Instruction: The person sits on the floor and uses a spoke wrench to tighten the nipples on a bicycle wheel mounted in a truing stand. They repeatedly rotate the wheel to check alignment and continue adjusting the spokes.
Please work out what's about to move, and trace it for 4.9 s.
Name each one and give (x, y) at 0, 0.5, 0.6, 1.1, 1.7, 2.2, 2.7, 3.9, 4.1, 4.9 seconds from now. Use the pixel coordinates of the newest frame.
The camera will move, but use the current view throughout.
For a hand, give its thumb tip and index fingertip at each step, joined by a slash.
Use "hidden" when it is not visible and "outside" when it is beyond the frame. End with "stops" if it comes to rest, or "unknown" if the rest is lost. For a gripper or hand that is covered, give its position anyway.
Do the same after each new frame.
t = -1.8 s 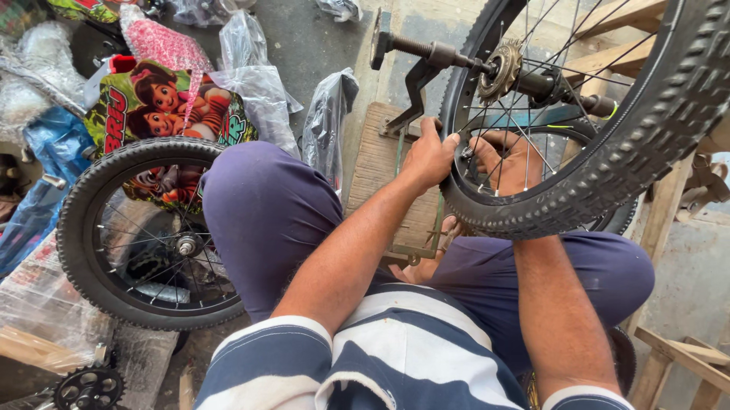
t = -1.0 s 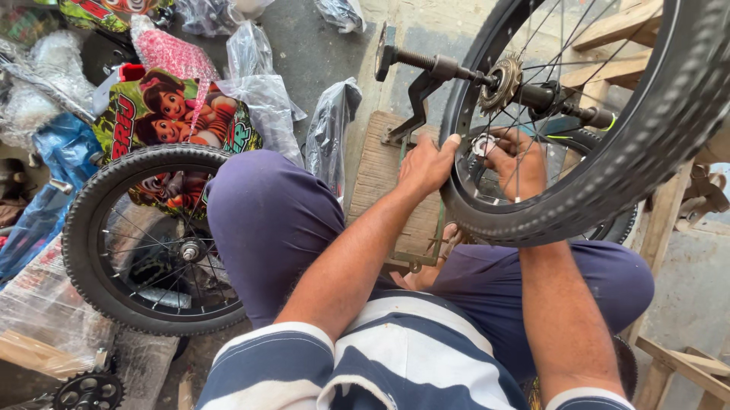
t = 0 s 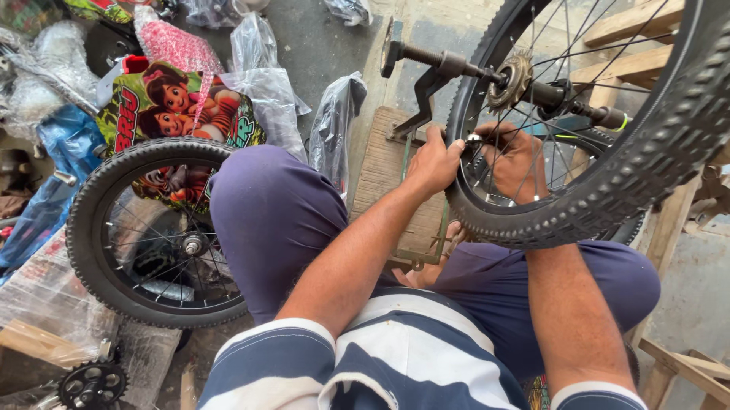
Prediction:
right hand: (488, 148)/(482, 136) (472, 152)/(476, 139) (477, 150)/(474, 134) (474, 153)/(485, 135) (467, 149)/(479, 136) (478, 153)/(482, 133) (475, 142)/(472, 133) (483, 143)/(478, 133) (481, 146)/(481, 130) (472, 143)/(481, 129)

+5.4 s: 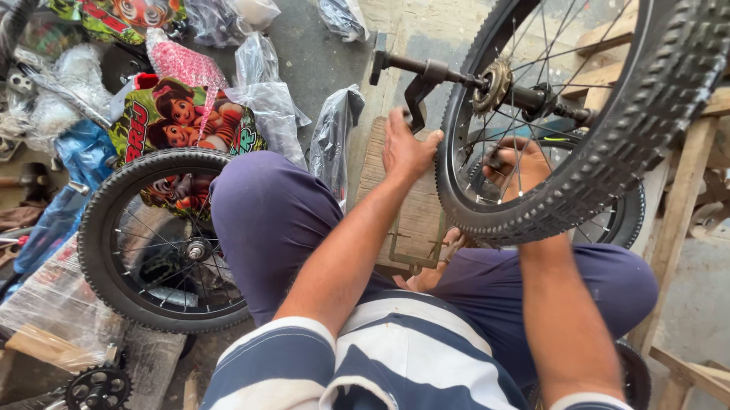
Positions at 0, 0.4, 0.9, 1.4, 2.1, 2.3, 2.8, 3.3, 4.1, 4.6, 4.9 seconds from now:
small round metal spoke wrench: (493, 158) (588, 221) (567, 229) (546, 237) (559, 236) (563, 236) (573, 235) hidden hidden hidden hidden
left hand: (439, 132)/(404, 111) (437, 123)/(418, 113) stops
right hand: (509, 146)/(507, 140) (553, 218)/(550, 191) (487, 223)/(491, 205) (504, 226)/(526, 197) (443, 237)/(449, 227) (451, 237)/(454, 229) (538, 232)/(572, 197) (442, 226)/(448, 217) (445, 230)/(459, 214) (432, 227)/(452, 205) (440, 242)/(465, 206)

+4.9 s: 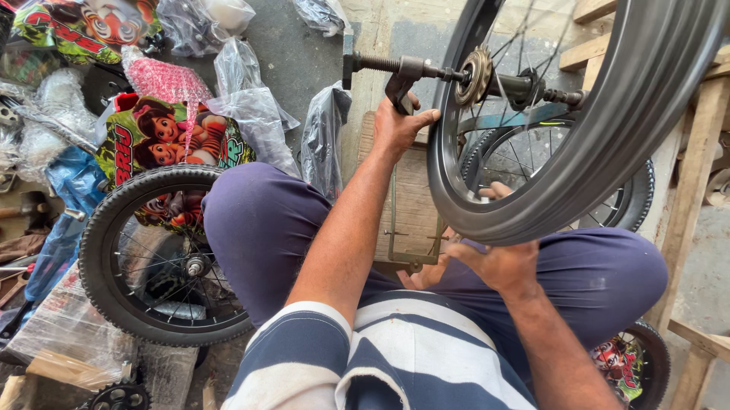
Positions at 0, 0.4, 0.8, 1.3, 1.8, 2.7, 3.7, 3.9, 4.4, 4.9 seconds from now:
small round metal spoke wrench: hidden (539, 245) hidden hidden hidden (467, 155) (469, 157) (466, 164) (471, 171) (475, 185)
left hand: (438, 115)/(416, 110) (438, 115)/(416, 108) (439, 115)/(416, 108) (438, 115)/(415, 112) (441, 115)/(417, 108) (440, 177)/(432, 181) (472, 143)/(471, 135) (473, 145)/(473, 136) (478, 164)/(465, 148) (485, 177)/(491, 172)
right hand: (444, 248)/(468, 209) (500, 263)/(547, 181) (460, 237)/(482, 219) (443, 237)/(463, 214) (578, 226)/(587, 178) (475, 157)/(472, 143) (478, 151)/(474, 148) (475, 160)/(471, 150) (453, 226)/(465, 195) (461, 245)/(469, 224)

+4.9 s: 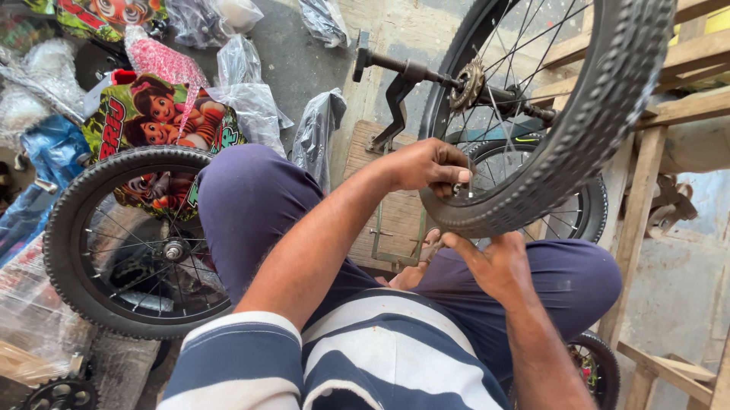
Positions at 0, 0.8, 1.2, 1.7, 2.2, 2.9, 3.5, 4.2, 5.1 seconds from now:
small round metal spoke wrench: (462, 186) (472, 191) (464, 174) (463, 191) (468, 179) (471, 185) (458, 172) (455, 159) (449, 161)
left hand: (472, 177)/(476, 176) (482, 197)/(489, 161) (480, 187)/(464, 167) (472, 194)/(474, 166) (484, 187)/(461, 169) (476, 190)/(480, 177) (428, 191)/(432, 174) (421, 184)/(427, 164) (424, 175)/(425, 162)
right hand: (448, 238)/(455, 220) (465, 244)/(472, 222) (445, 239)/(448, 223) (449, 246)/(454, 230) (448, 238)/(455, 226) (483, 217)/(482, 203) (435, 174)/(475, 182) (461, 162)/(456, 147) (443, 161)/(459, 136)

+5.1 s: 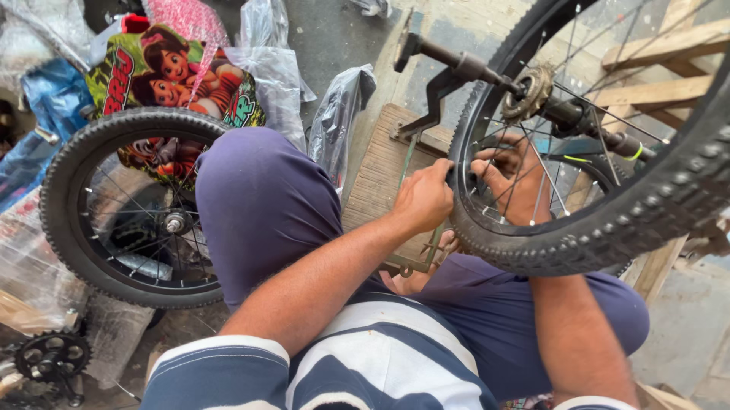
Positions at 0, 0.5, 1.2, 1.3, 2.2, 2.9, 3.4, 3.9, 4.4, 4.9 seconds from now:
small round metal spoke wrench: (477, 171) (482, 161) (475, 157) (475, 159) (481, 156) (481, 160) (483, 154) (480, 158) (481, 165) hidden
left hand: (447, 181)/(450, 165) (446, 177)/(451, 167) (469, 193)/(464, 149) (469, 194)/(464, 152) (478, 195)/(448, 147) (478, 196)/(449, 150) (481, 195)/(453, 149) (477, 196)/(451, 152) (476, 198)/(451, 156) (483, 193)/(455, 151)
right hand: (471, 170)/(493, 145) (472, 162)/(479, 165) (480, 169)/(483, 151) (479, 170)/(482, 152) (478, 162)/(481, 150) (474, 168)/(487, 152) (487, 164)/(490, 144) (475, 164)/(488, 148) (482, 163)/(490, 158) (474, 167)/(496, 152)

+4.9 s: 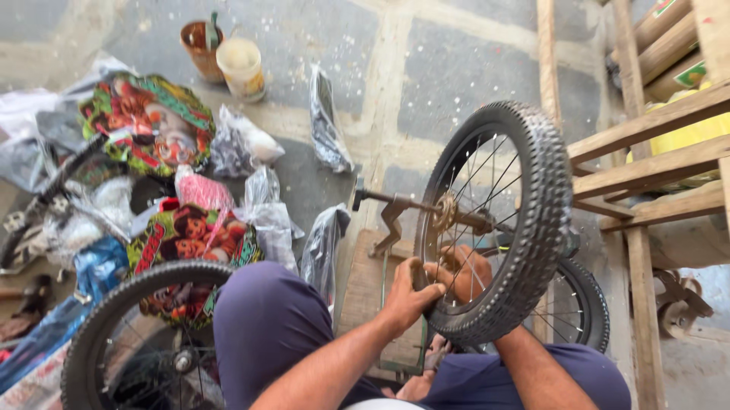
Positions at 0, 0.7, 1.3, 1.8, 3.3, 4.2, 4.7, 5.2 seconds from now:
left hand: (440, 287)/(414, 257) (432, 270)/(414, 254) (437, 284)/(416, 268) stops
right hand: (427, 268)/(442, 253) (439, 264)/(442, 244) (440, 267)/(446, 250) (440, 265)/(444, 253) (450, 264)/(450, 249) (444, 268)/(450, 253) (441, 269)/(441, 255) (434, 272)/(449, 260)

